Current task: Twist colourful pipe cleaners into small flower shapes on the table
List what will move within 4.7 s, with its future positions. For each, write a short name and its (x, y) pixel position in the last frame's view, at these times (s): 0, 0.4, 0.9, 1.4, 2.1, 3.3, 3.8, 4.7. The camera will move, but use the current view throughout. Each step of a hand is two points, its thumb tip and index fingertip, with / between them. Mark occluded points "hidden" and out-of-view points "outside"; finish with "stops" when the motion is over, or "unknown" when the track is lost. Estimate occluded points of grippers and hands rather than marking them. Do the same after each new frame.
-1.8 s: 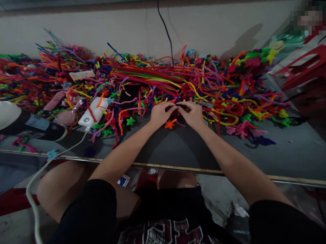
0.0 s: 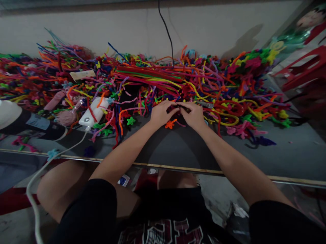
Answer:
right hand: (181, 107)/(176, 104) (180, 110)/(179, 97) (180, 108)/(178, 103) stops

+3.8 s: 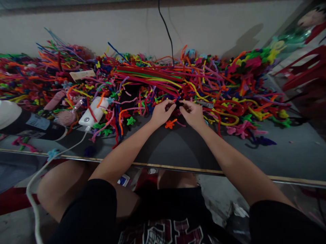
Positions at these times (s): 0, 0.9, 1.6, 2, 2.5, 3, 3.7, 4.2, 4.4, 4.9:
right hand: (180, 107)/(177, 102) (178, 107)/(177, 104) (177, 108)/(177, 106) (178, 108)/(177, 105) (178, 108)/(177, 107) (178, 107)/(178, 107) (175, 109)/(176, 108) (175, 109)/(176, 107) (177, 108)/(176, 108) (185, 102)/(183, 100)

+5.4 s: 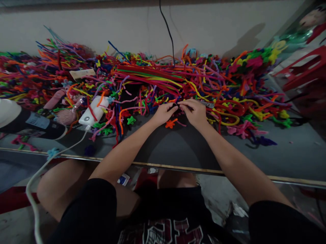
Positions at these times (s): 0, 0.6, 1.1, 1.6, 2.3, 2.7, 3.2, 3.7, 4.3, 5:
dark purple pipe cleaner: (176, 104) (174, 100) (172, 101) (173, 102) (168, 104) (168, 104) (168, 104) hidden hidden hidden
red pipe cleaner: hidden hidden hidden hidden hidden hidden hidden (173, 103) (186, 122) (196, 114)
left hand: (178, 107)/(178, 112) (174, 99)/(174, 106) (173, 99)/(175, 103) (175, 102)/(175, 106) (168, 95)/(168, 88) (165, 97)/(166, 92) (165, 98)/(165, 93) (173, 103)/(176, 94) (174, 106)/(182, 102) (173, 106)/(181, 106)
right hand: (181, 105)/(177, 104) (182, 103)/(179, 104) (177, 108)/(177, 107) (179, 107)/(178, 107) (179, 107)/(178, 107) (179, 108)/(177, 108) (178, 108)/(177, 108) (178, 107)/(177, 104) (185, 103)/(181, 97) (180, 110)/(178, 98)

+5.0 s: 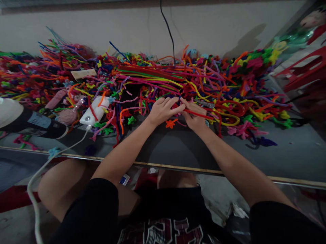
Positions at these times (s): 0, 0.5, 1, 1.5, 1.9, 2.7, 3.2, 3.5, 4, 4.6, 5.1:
red pipe cleaner: (196, 114) (197, 98) (213, 95) (197, 127) (196, 116) (182, 107) (179, 102) (178, 98) (182, 103) (182, 106) (180, 103)
left hand: (173, 106)/(181, 106) (175, 104)/(175, 102) (185, 119)/(188, 117) (176, 101)/(175, 107) (176, 103)/(178, 108) (181, 106)/(179, 113) (178, 102)/(176, 107) (176, 98)/(176, 103) (181, 105)/(180, 111) (181, 109)/(181, 107) (178, 104)/(179, 101)
right hand: (180, 110)/(179, 98) (212, 96)/(207, 81) (214, 91)/(213, 80) (182, 106)/(179, 106) (184, 104)/(180, 103) (186, 105)/(179, 105) (186, 104)/(179, 102) (189, 104)/(179, 96) (184, 104)/(180, 101) stops

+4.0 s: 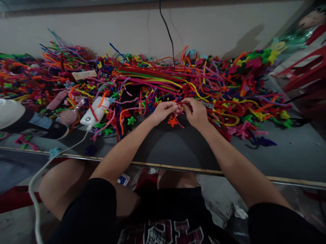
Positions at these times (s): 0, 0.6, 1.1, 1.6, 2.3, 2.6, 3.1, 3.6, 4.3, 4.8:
left hand: (180, 106)/(179, 111) (180, 109)/(181, 108) (178, 105)/(178, 102) (178, 103)/(178, 101) (174, 99)/(178, 103) (178, 104)/(180, 106) (176, 109)/(179, 108) (178, 108)/(179, 108) (177, 108)/(182, 106) (177, 108)/(181, 105)
right hand: (184, 105)/(180, 102) (183, 105)/(180, 105) (182, 104)/(179, 104) (186, 102)/(182, 100) (184, 104)/(180, 103) (183, 106)/(179, 104) (180, 111)/(177, 111) (180, 108)/(178, 111) (179, 110)/(176, 112) (180, 107)/(178, 111)

